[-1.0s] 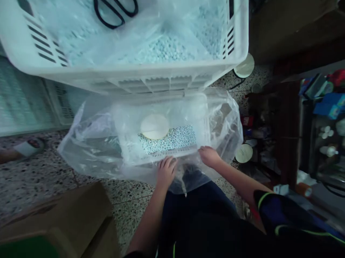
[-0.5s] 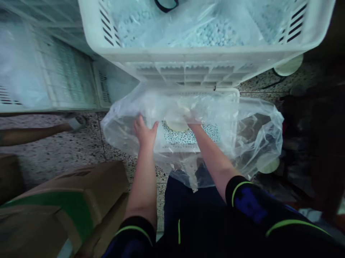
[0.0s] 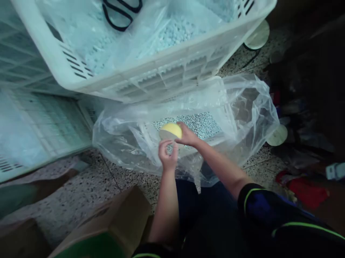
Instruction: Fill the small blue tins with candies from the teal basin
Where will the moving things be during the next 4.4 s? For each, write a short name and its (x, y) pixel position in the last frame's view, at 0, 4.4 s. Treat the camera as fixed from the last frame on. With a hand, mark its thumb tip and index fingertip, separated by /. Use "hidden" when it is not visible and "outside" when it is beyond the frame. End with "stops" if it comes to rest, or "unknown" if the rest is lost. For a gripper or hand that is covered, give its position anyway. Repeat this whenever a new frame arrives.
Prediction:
yellow bowl with white inside: (170, 132) (189, 130)
left hand: (173, 137)/(167, 125) (182, 138)/(177, 132)
right hand: (177, 139)/(177, 121) (188, 122)/(190, 126)

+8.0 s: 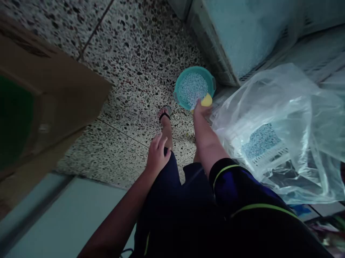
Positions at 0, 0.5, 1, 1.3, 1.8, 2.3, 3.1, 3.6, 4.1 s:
yellow bowl with white inside: (204, 101) (203, 92) (203, 115) (283, 142) (252, 129) (254, 135) (253, 135) (252, 135) (264, 145)
left hand: (168, 148)/(168, 140) (178, 156)/(181, 151) (192, 147)/(189, 127) (281, 149)/(289, 147) (250, 128)/(262, 124) (256, 138)/(263, 138) (256, 125)/(254, 118) (255, 124)/(252, 119) (273, 133)/(264, 125)
right hand: (200, 99)/(209, 102) (195, 99)/(211, 89) (201, 136)/(215, 112) (262, 150)/(280, 140) (245, 135)/(256, 123) (249, 135)/(261, 133) unknown

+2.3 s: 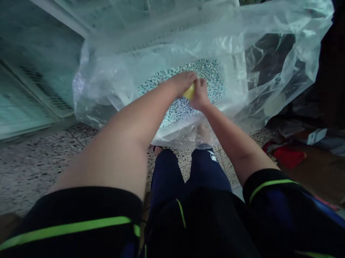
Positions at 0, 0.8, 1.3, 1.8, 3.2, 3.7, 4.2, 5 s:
yellow bowl with white inside: (189, 91) (188, 93) (187, 95) (191, 96) (146, 132) (141, 130) (135, 127) (131, 162)
left hand: (189, 94)/(197, 80) (173, 89)/(168, 87) (166, 96)/(165, 93) (170, 92)/(169, 88) (132, 137)/(143, 132) unknown

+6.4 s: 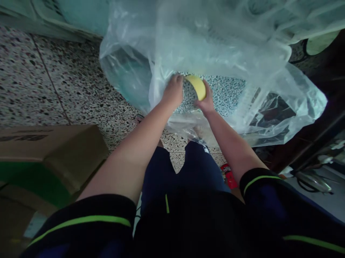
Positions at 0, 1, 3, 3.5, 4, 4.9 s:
yellow bowl with white inside: (194, 89) (202, 88) (205, 93) (205, 92) (204, 93) (210, 94)
left hand: (185, 89)/(190, 76) (191, 94)/(178, 85) (194, 88)/(195, 87) (191, 93)/(186, 93) (193, 92)/(187, 97) (195, 92)/(192, 100)
right hand: (194, 100)/(202, 81) (217, 101)/(219, 92) unknown

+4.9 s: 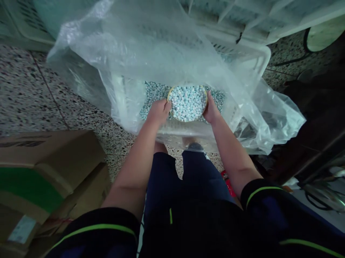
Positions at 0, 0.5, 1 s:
yellow bowl with white inside: (188, 103) (187, 110) (191, 127)
clear plastic liner bag: (178, 82) (178, 82) (183, 98)
left hand: (171, 101)/(169, 110) (170, 111)/(164, 118) (125, 142)/(139, 139)
right hand: (207, 89)/(196, 92) (203, 102)/(196, 100) (206, 129)/(201, 113)

